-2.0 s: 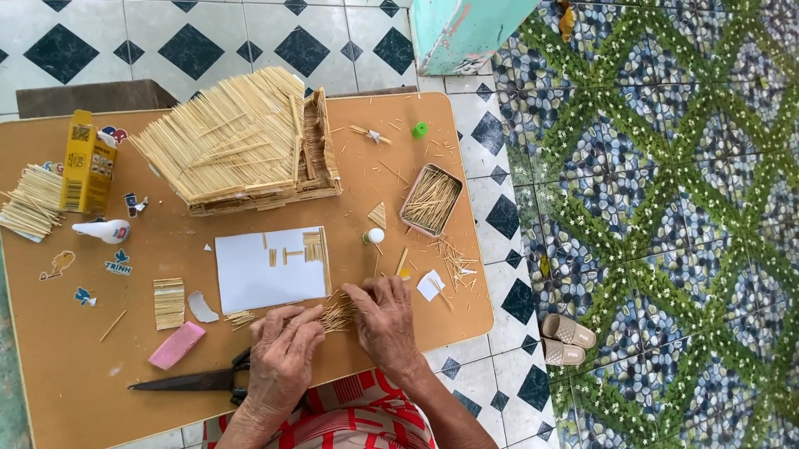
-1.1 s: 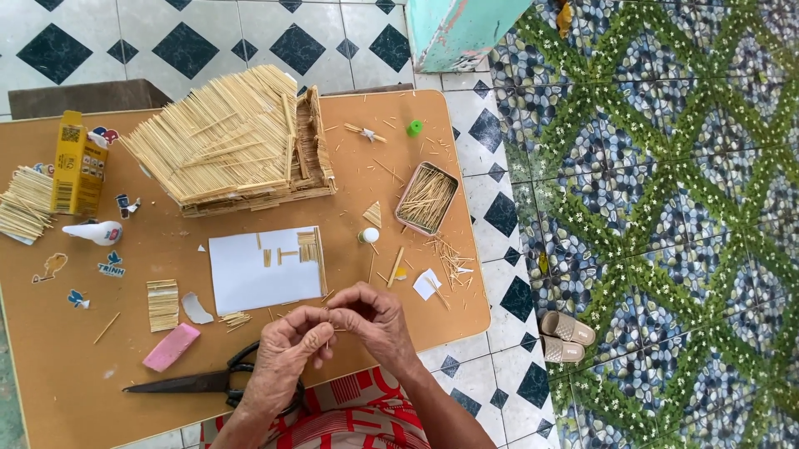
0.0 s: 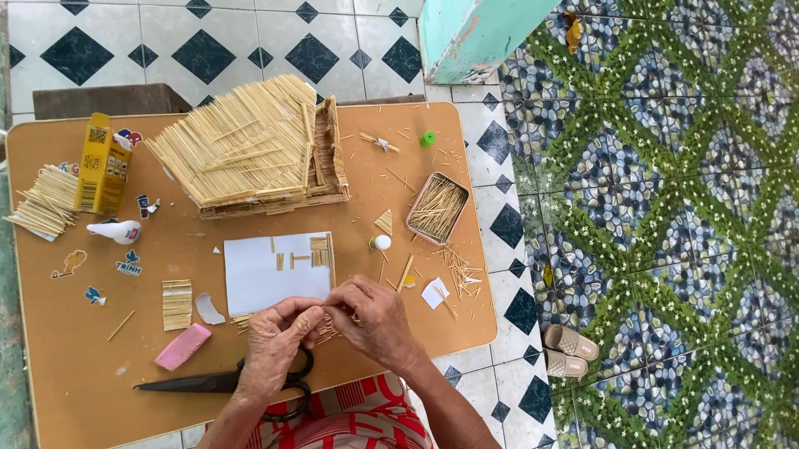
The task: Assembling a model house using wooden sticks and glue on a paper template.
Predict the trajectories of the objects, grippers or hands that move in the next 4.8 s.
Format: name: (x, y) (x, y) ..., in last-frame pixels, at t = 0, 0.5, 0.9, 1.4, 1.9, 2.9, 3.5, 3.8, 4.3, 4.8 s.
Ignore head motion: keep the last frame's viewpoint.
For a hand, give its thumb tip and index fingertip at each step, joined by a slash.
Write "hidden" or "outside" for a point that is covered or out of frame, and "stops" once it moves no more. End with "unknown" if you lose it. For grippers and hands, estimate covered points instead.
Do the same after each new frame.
short thin wooden stick: (325, 307) (321, 304) (318, 302) (317, 298) (322, 299) hidden hidden hidden (335, 311) (320, 291)
left hand: (321, 310)/(327, 308) (290, 296)/(296, 289) (312, 300)/(309, 292) (312, 302)/(304, 292) (317, 304)/(320, 302) (324, 306)/(332, 294) (329, 303)/(336, 292) (339, 319)/(344, 309) (329, 320)/(333, 314) (317, 294)/(317, 291)
right hand: (327, 303)/(331, 300) (330, 278)/(331, 276) (329, 308)/(333, 303) (317, 305)/(325, 295) (333, 298)/(331, 303) (333, 297)/(334, 291) (334, 297)/(338, 294) (348, 312)/(343, 309) (343, 315)/(337, 313) (320, 287)/(325, 283)

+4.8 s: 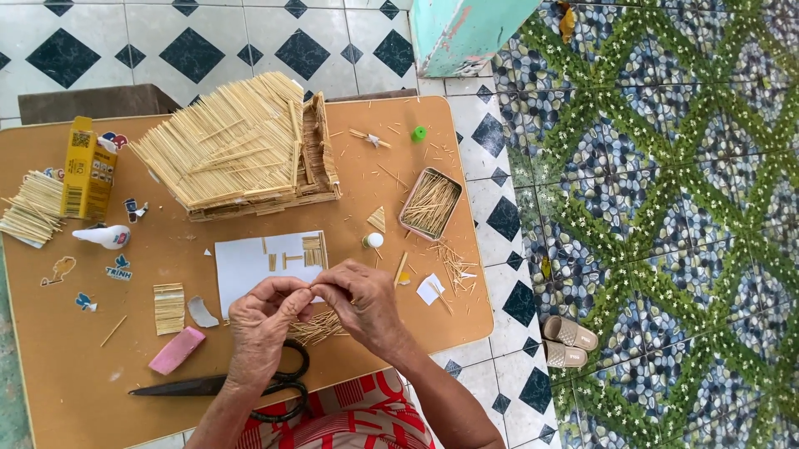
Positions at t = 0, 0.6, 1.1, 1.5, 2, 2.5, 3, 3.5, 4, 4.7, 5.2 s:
short thin wooden stick: (311, 291) (342, 285) (336, 284) (332, 292) (317, 295) (304, 280) (300, 283) (293, 286) (299, 282) (316, 275) (308, 269)
left hand: (309, 294)/(309, 291) (325, 317)/(342, 297) (332, 317)/(335, 307) (323, 305)/(326, 289) (312, 300)/(312, 294) (294, 281)/(291, 266) (292, 281)/(289, 269) (283, 286)/(284, 270) (288, 283)/(291, 268) (306, 276)/(307, 263) (307, 274)/(301, 261)
right hand: (311, 287)/(316, 282) (352, 280)/(351, 289) (346, 280)/(346, 286) (341, 290)/(342, 298) (322, 293)/(326, 301) (320, 278)/(314, 280) (326, 280)/(320, 278) (312, 274)/(314, 266) (324, 275)/(313, 270) (340, 276)/(329, 271) (327, 274)/(321, 264)

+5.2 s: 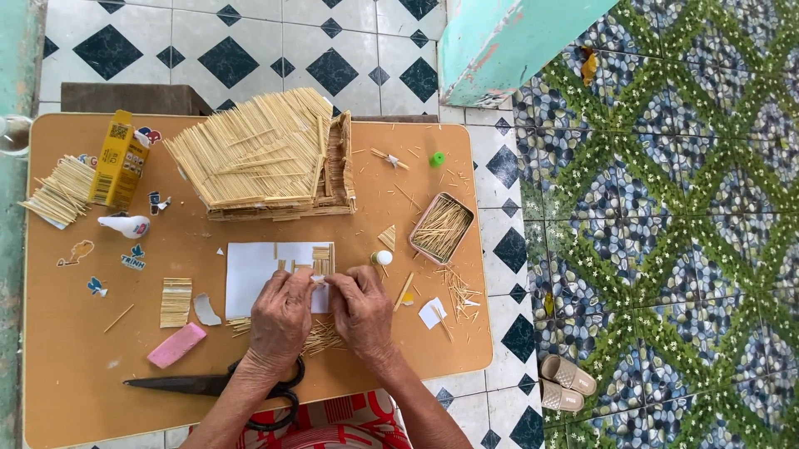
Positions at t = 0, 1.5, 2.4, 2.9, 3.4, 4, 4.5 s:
left hand: (315, 282)/(310, 269) (297, 286)/(305, 270) (306, 286)/(307, 282) (301, 287)/(303, 282) (305, 289)/(310, 283) (303, 295)/(316, 277) (295, 305)/(309, 289)

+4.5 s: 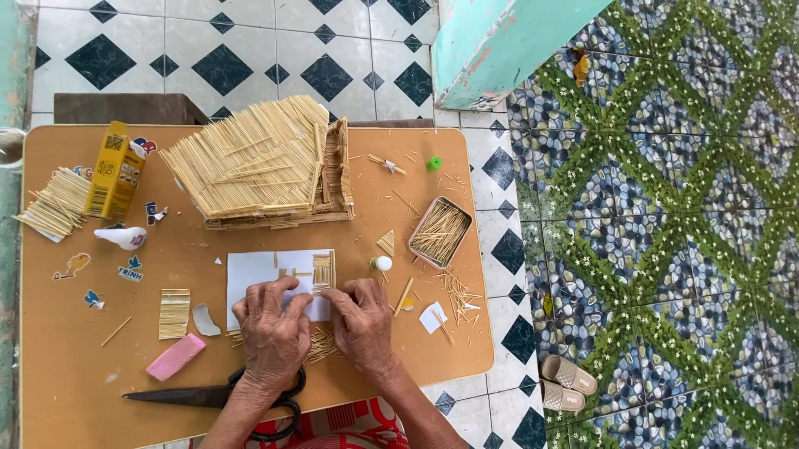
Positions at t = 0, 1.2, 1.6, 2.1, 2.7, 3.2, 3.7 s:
left hand: (295, 312)/(309, 296) (298, 309)/(312, 288) (311, 300)/(310, 295) (315, 303)/(320, 292) (301, 307)/(314, 291) stops

